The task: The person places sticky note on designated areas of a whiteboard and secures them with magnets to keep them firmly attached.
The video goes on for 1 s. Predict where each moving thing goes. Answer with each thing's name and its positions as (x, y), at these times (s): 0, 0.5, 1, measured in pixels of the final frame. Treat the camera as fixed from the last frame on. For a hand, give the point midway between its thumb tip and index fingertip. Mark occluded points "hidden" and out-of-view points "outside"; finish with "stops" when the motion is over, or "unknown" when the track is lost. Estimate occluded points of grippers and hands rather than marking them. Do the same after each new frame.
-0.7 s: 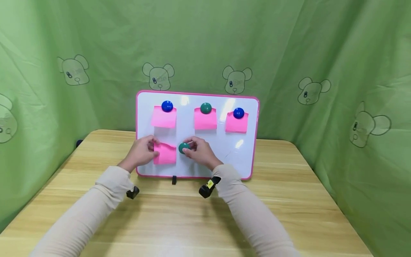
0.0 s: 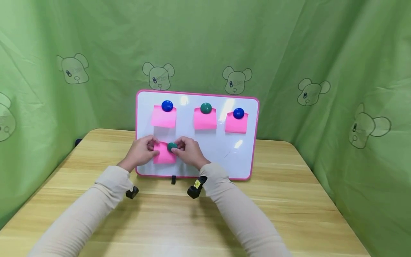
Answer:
round green magnet: (172, 147) (167, 142) (166, 141)

